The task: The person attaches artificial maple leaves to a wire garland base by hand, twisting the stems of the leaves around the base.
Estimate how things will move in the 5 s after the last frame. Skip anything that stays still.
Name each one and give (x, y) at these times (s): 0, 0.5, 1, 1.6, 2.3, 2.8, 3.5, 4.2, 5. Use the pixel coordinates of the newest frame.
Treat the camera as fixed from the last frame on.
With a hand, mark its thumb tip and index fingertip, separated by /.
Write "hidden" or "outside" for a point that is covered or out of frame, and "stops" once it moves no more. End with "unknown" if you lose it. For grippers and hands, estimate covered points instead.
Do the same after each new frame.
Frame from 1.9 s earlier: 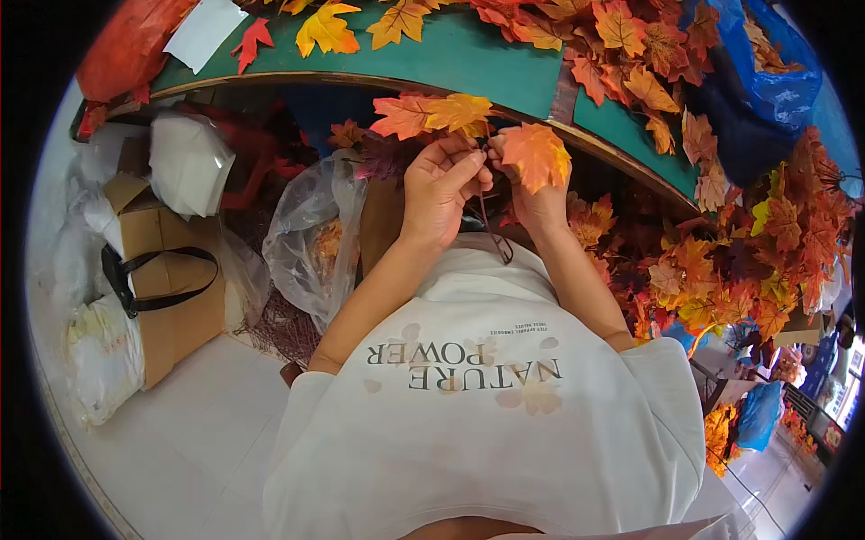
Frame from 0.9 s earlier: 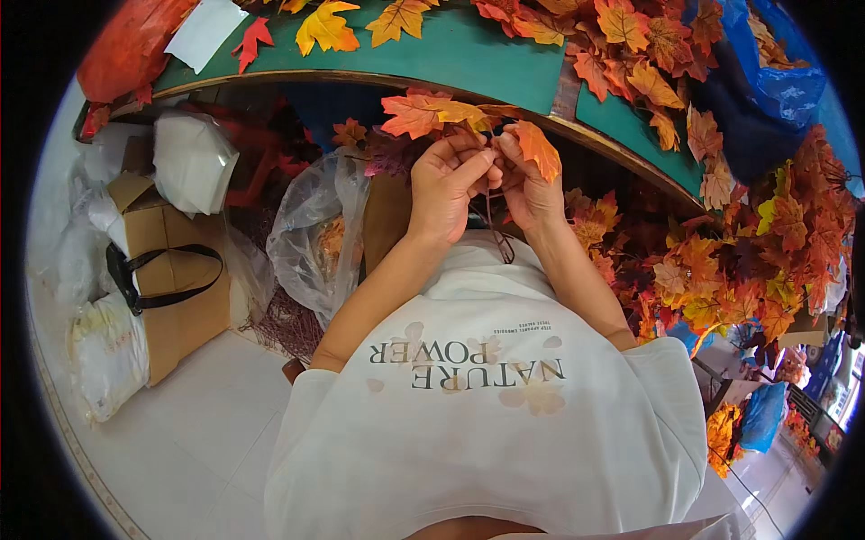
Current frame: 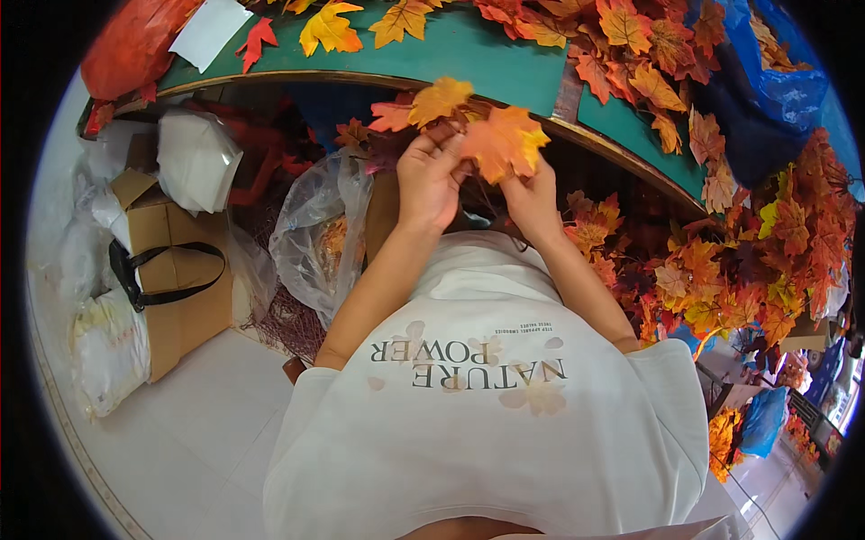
wire garland with maple leaves: (453, 142) (431, 131) (450, 143) (387, 122) (410, 142) (426, 143) (439, 122) stops
orange and amber leaf sprig: (476, 126) (435, 103) (451, 115) (375, 93) hidden hidden hidden hidden hidden
yellow-green leaf sprig: hidden hidden hidden outside outside outside (501, 92) (490, 110) (494, 111)
left hand: (464, 139)/(460, 129) (422, 146)/(440, 139) (462, 177)/(466, 194) (391, 138)/(399, 131) (430, 190)/(436, 176) (445, 196)/(454, 183) (463, 144)/(457, 124) (467, 147)/(459, 127) (476, 148)/(466, 130)
right hand: (495, 157)/(496, 139) (474, 168)/(459, 163) (482, 184)/(469, 199) (458, 221)/(458, 210) (416, 17)/(401, 9) outside (499, 108)/(502, 98) (490, 127)/(489, 120) (493, 128)/(492, 122)

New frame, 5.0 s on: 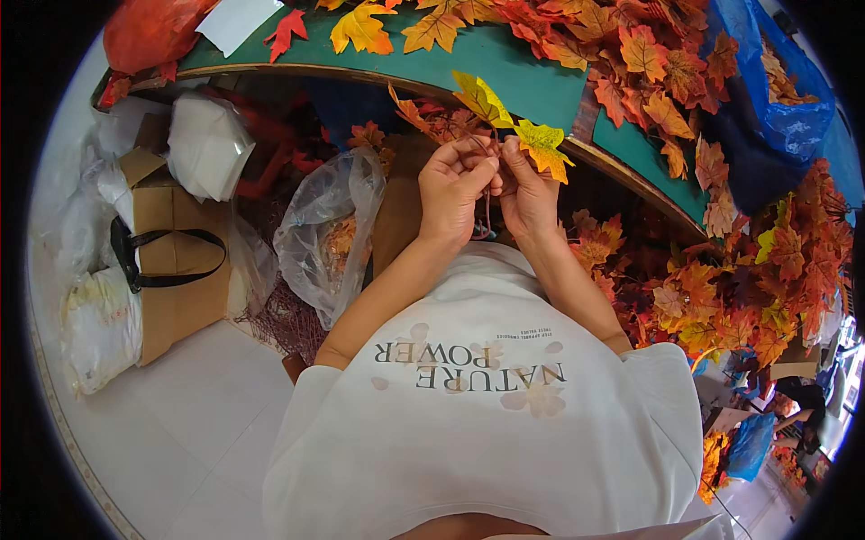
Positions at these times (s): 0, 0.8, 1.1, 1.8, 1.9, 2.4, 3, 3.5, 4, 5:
wire garland with maple leaves: (462, 139) (460, 140) (458, 139) (456, 131) (452, 132) (420, 141) (380, 128) (414, 127) (432, 128) (436, 128)
yellow-green leaf sprig: (514, 127) (527, 139) (522, 138) (513, 126) (513, 139) (416, 123) (349, 130) (373, 104) (388, 111) (401, 109)
golden yellow leaf sprig: hidden hidden hidden hidden hidden outside outside (475, 121) (481, 115) (499, 121)
left hand: (494, 161)/(486, 143) (489, 159)/(485, 141) (482, 157)/(479, 141) (478, 154)/(475, 138) (474, 156)/(471, 142) (446, 181)/(446, 166) (418, 156)/(422, 146) (462, 151)/(457, 132) (472, 154)/(465, 131) (482, 152)/(477, 128)
right hand: (512, 143)/(511, 138) (499, 156)/(506, 147) (493, 157)/(498, 146) (493, 151)/(494, 143) (485, 159)/(489, 155) (462, 108)/(461, 100) outside (484, 134)/(481, 127) (489, 133)/(490, 130) (497, 140)/(495, 135)

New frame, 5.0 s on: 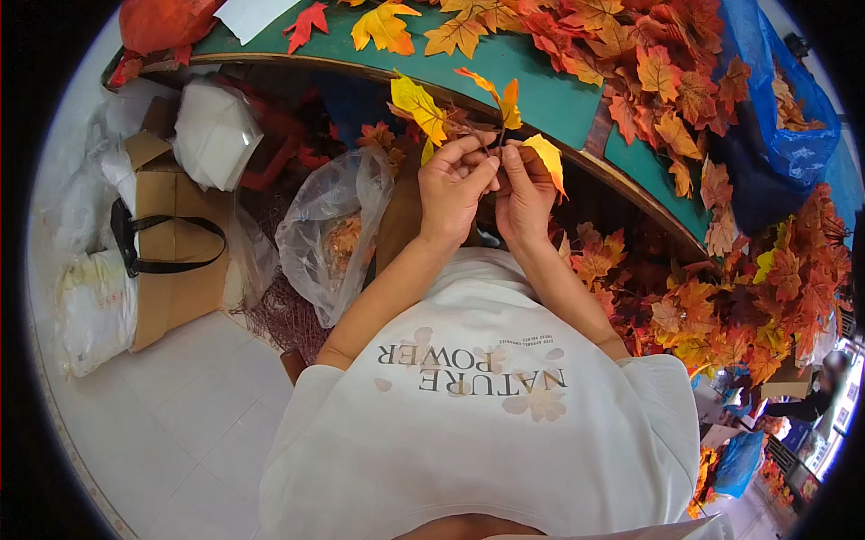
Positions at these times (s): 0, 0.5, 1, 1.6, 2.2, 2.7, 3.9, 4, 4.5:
wire garland with maple leaves: (453, 132) (449, 133) (463, 138) (456, 144) (456, 149) (477, 135) (480, 133) stops
yellow-green leaf sprig: (419, 111) (402, 116) (409, 122) (428, 133) (430, 143) (434, 131) (439, 124) stops
golden yellow leaf sprig: (516, 130) (505, 130) (499, 125) (483, 126) (477, 126) (492, 105) (488, 81) (490, 82) (500, 85)
salmon and orange leaf sprig: (670, 78) (670, 78) (670, 78) (670, 78) (676, 76) (692, 93) (552, 152) stops
left hand: (497, 159)/(494, 135) (483, 158)/(481, 137) (461, 154)/(471, 147) (455, 177)/(458, 171) (461, 183)/(460, 177) (501, 172)/(498, 168) (515, 176)/(508, 165) stops
right hand: (512, 148)/(510, 143) (495, 155)/(492, 147) (477, 194)/(483, 166) (571, 153)/(576, 139) (680, 97)/(677, 104) (677, 110)/(681, 104) (528, 165)/(531, 157) (530, 164)/(533, 156) (535, 161)/(538, 157)

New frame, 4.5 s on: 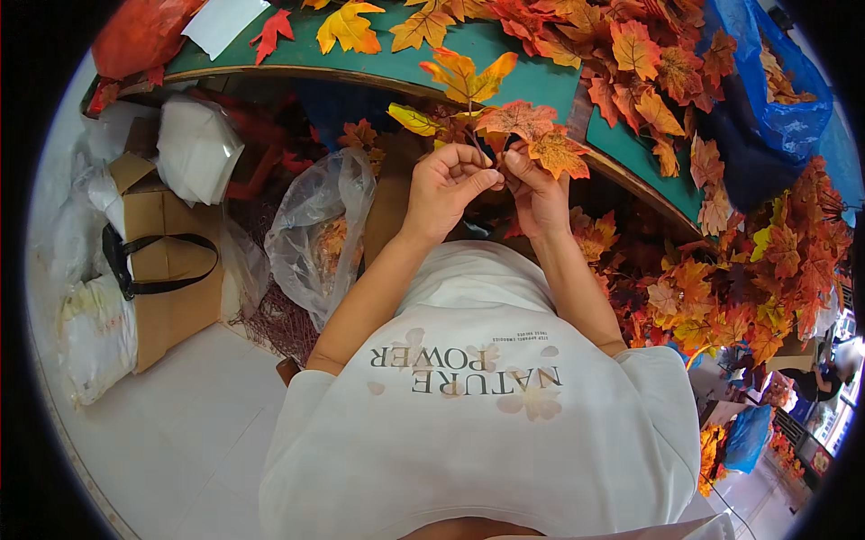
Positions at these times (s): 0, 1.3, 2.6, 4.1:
wire garland with maple leaves: (459, 128) (424, 123) (422, 134) (468, 187)
yellow-green leaf sprig: (415, 120) (383, 118) hidden (460, 148)
golden yellow leaf sprig: (469, 77) (388, 73) hidden hidden
salmon and orange leaf sprig: (537, 138) (445, 101) (433, 114) (473, 189)
left hand: (493, 173)/(486, 162) (399, 138)/(415, 137) (419, 196)/(423, 179) (447, 208)/(452, 205)
right hand: (514, 151)/(516, 146) (476, 178)/(459, 163) (429, 162)/(430, 135) (502, 36)/(494, 22)

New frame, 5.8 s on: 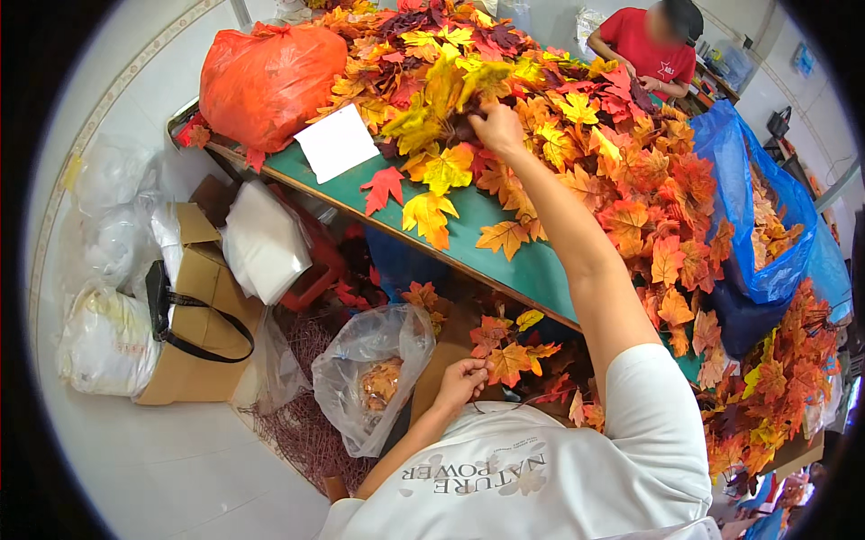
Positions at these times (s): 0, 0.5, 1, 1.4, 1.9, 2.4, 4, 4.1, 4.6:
wire garland with maple leaves: (507, 354) (506, 354) (509, 354) (508, 353) (511, 335) stops
salmon and orange leaf sprig: (504, 354) (503, 354) (506, 357) (506, 353) (518, 331) (500, 327) (501, 320) (502, 318) hidden
bunch of red and purple leaves: (473, 142) (591, 129) (567, 218) (565, 217) (569, 226) stops
red and purple leaf sprig: hidden hidden hidden (596, 201) (661, 243) (552, 315) (555, 331) (554, 328) (533, 320)
left hand: (486, 371)/(490, 365) (488, 372)/(492, 366) (489, 373)/(493, 367) (492, 367)/(494, 362) (512, 353)/(511, 341) (522, 352)/(517, 339) (524, 351)/(520, 339) (522, 349)/(518, 338) (505, 344)/(513, 338)
right hand: (469, 115)/(484, 116) (601, 103)/(597, 110) (604, 217)/(588, 199) (617, 219)/(607, 206) (631, 262)/(636, 263) (538, 339)/(536, 333) (533, 348)/(533, 344) (533, 350)/(532, 345) (522, 365)/(512, 366)

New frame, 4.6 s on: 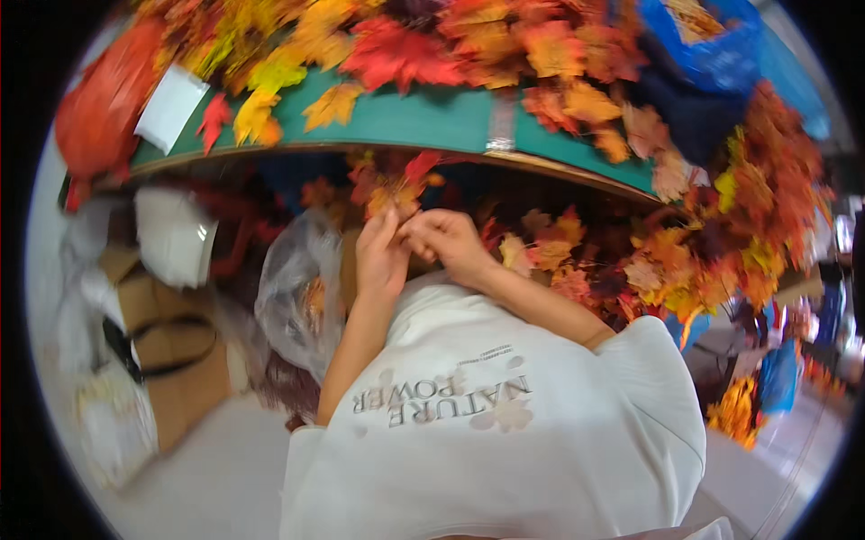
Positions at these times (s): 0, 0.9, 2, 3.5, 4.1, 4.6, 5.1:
wire garland with maple leaves: (392, 192) (394, 196) (405, 201) (409, 201) (404, 204) (359, 196) (364, 196)
red and purple leaf sprig: (412, 169) (415, 208) (430, 221) (429, 229) (388, 224) (347, 220) (349, 226)
cluster of orange and peach leaves: hidden (618, 123) (618, 64) (600, 53) (597, 79) stops
orange leaf sprig: hidden hidden hidden hidden outside (399, 180) (419, 146)
left hand: (389, 207)/(399, 197) (397, 213)/(402, 205) (416, 222)/(421, 213) (423, 228)/(426, 221) (428, 227)/(429, 215) (405, 195)/(396, 172) (414, 194)/(405, 178)
right hand: (416, 224)/(407, 229) (581, 134)/(589, 131) (645, 58)/(637, 41) (596, 87)/(592, 72) outside (424, 175)/(419, 161) (435, 161)/(430, 150)

